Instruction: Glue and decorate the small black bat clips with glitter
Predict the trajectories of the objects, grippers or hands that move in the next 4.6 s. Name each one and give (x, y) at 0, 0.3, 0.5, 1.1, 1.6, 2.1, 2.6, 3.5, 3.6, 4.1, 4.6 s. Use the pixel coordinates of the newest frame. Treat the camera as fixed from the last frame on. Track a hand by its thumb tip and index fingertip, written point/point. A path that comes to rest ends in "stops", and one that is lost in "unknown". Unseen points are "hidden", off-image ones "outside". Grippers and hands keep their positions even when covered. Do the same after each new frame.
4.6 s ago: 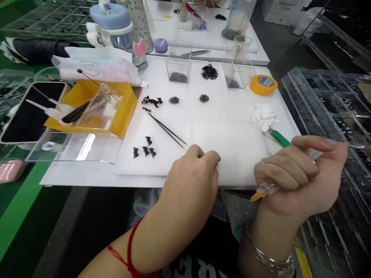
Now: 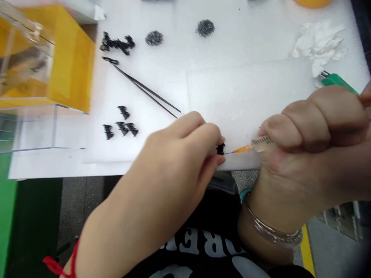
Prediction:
glue syringe with orange tip: hidden hidden hidden (304, 140) (328, 134) hidden (332, 121) (322, 124) (323, 124) (334, 130) (331, 128)
small black bat clip: (221, 149) (186, 138) (96, 154) hidden hidden (105, 144) stops
small black bat clip: (110, 61) (110, 61) (110, 61) (152, 88) (200, 120) (222, 143) (220, 145) (221, 146) (222, 146) (221, 146) (219, 147)
left hand: (210, 155)/(216, 155) (176, 155)/(176, 140) (99, 159)/(94, 149) (85, 49)/(104, 62) (183, 124)/(190, 125) (213, 152)/(232, 139) (215, 152)/(220, 145) (217, 153)/(222, 143) (216, 152)/(221, 143) (217, 154)/(222, 145) (213, 158)/(221, 147)

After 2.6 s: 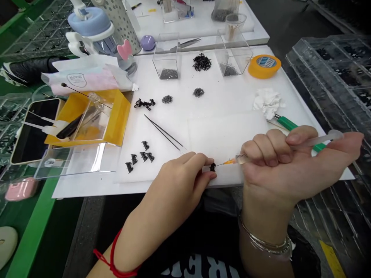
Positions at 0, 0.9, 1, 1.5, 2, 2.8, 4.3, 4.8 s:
glue syringe with orange tip: (277, 150) (272, 152) (273, 152) (277, 156) (275, 155) (273, 152) (267, 166) (266, 163)
small black bat clip: (213, 167) (214, 168) (215, 168) (215, 168) (213, 169) (216, 169) (134, 147) (134, 148)
left hand: (209, 172)/(212, 167) (210, 173)/(213, 166) (209, 172)/(213, 166) (210, 173)/(213, 167) (208, 176)/(213, 168) (207, 175)/(211, 176) (122, 154)/(127, 152) (137, 111)/(133, 109)
right hand: (359, 140)/(303, 149) (370, 138)/(293, 149) (370, 139)/(293, 149) outside/(293, 156) unknown

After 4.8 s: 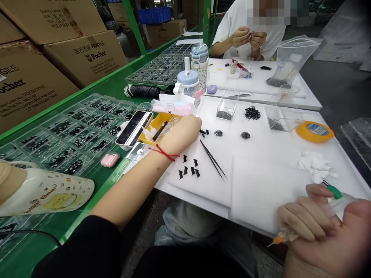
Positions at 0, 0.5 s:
right hand: (363, 201)/(326, 201) outside/(334, 202)

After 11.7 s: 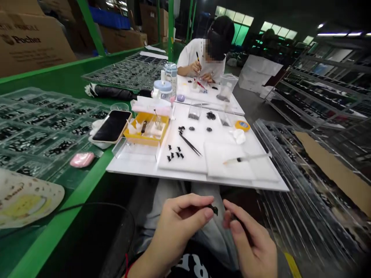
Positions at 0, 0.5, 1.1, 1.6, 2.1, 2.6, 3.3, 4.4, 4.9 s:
small black bat clip: (213, 209) (223, 243) (211, 181) (215, 179) (220, 183) (222, 183) (221, 182) (224, 184) (225, 180)
left hand: (216, 212)/(213, 202) (223, 246)/(226, 234) (210, 181)/(209, 175) (216, 179)/(213, 172) (221, 183)/(220, 174) (222, 182)/(223, 174) (221, 181)/(219, 173) (223, 184)/(224, 177) (224, 186)/(227, 176)
right hand: (227, 223)/(223, 205) (225, 249)/(220, 230) (214, 187)/(209, 180) (218, 186)/(214, 178) (221, 191)/(219, 180) (223, 192)/(222, 178) (224, 192)/(225, 178) (225, 195)/(224, 180) unknown

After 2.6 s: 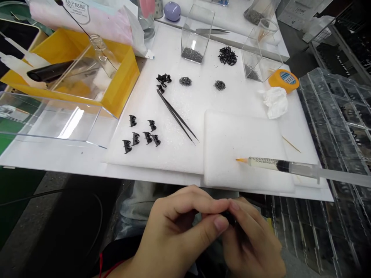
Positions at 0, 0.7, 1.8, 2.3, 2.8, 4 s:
small black bat clip: (228, 215) (226, 211) (231, 214) (236, 215) (236, 215) (218, 210)
left hand: (228, 219)/(237, 210) (227, 212)/(227, 202) (230, 218)/(236, 217) (231, 221)/(247, 216) (224, 216)/(239, 219) (192, 214)/(223, 215)

